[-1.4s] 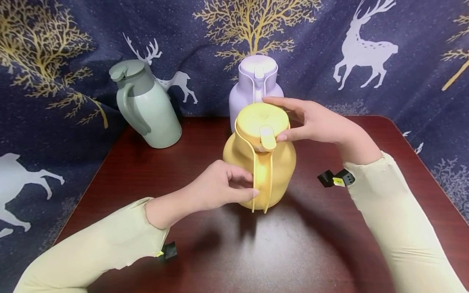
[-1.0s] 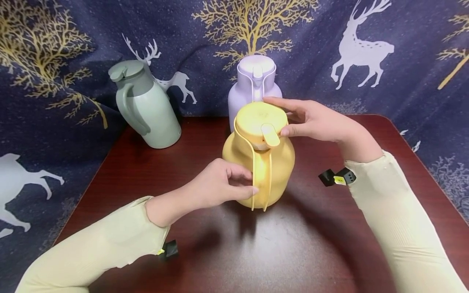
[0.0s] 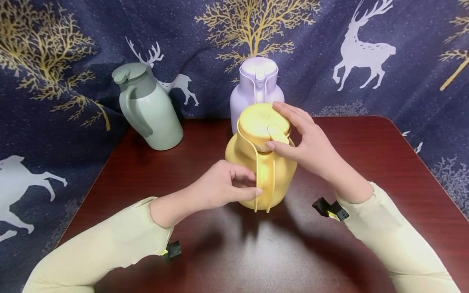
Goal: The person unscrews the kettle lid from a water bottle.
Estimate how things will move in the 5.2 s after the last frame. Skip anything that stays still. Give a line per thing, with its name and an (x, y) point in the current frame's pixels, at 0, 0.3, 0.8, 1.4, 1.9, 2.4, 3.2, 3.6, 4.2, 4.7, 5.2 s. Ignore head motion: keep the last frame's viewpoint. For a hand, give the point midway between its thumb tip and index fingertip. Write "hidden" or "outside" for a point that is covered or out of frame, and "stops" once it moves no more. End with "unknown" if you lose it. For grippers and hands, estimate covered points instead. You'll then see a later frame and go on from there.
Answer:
right hand: (270, 124) (271, 123) (273, 120) (271, 116) (273, 112) (270, 122) (271, 121) (273, 114) (272, 122) (271, 119) (277, 104)

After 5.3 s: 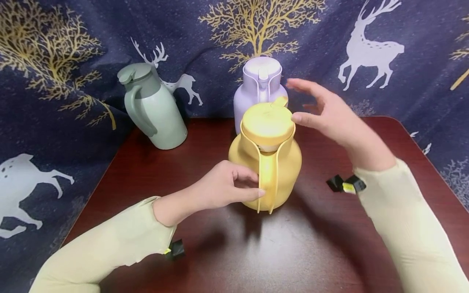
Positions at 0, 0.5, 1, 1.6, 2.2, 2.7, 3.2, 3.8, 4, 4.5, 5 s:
right hand: (285, 102) (277, 123) (273, 121) (272, 120) (279, 109) (274, 122) (274, 119) (278, 113) (277, 115) (273, 119) (271, 118)

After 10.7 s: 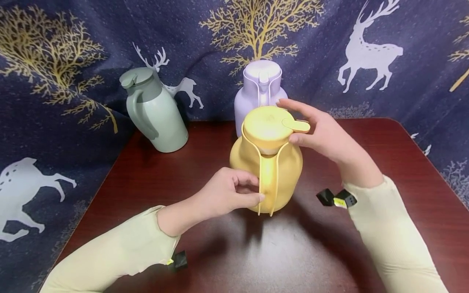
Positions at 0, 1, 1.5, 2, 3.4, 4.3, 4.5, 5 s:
yellow and white kettle lid: (269, 127) (268, 127) (269, 126) (269, 127) (268, 126) (273, 116) (281, 103) (314, 86)
right hand: (278, 119) (276, 122) (275, 111) (297, 121) (275, 121) (280, 109) (290, 96) (325, 77)

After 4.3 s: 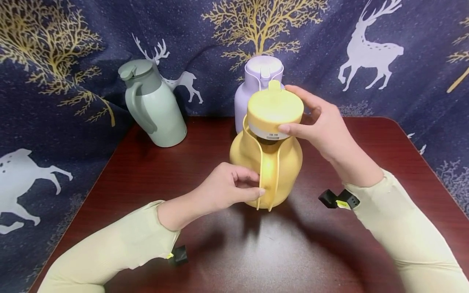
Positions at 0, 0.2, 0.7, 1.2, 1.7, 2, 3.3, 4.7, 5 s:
yellow and white kettle lid: (276, 112) (285, 99) (319, 82) (342, 86) (362, 110) (369, 125) (347, 166) (348, 179) (336, 183)
right hand: (283, 105) (294, 92) (330, 74) (354, 80) (373, 106) (378, 123) (351, 164) (343, 181) (333, 184)

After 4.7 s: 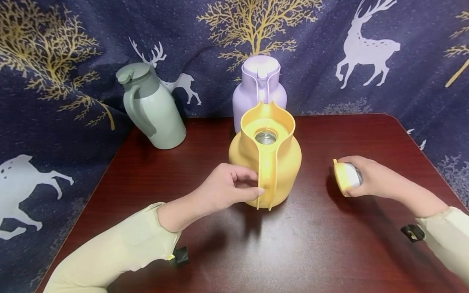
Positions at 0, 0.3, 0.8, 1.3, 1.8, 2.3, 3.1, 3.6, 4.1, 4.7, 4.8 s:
yellow kettle: (265, 161) (265, 161) (266, 161) (267, 162) (275, 161) (291, 156) (314, 141) (327, 127) (335, 112) (339, 105) (339, 104)
yellow and white kettle lid: (347, 177) (335, 181) (337, 182) (339, 182) (339, 182) (343, 181) (353, 174) (361, 166) (365, 155) (369, 145) (370, 144)
left hand: (263, 191) (263, 191) (265, 189) (272, 188) (275, 189) (288, 181) (319, 155) (341, 136) (355, 119) (364, 107) (365, 104)
right hand: (342, 178) (332, 182) (337, 185) (340, 185) (341, 184) (344, 182) (356, 175) (361, 167) (365, 155) (367, 147) (368, 146)

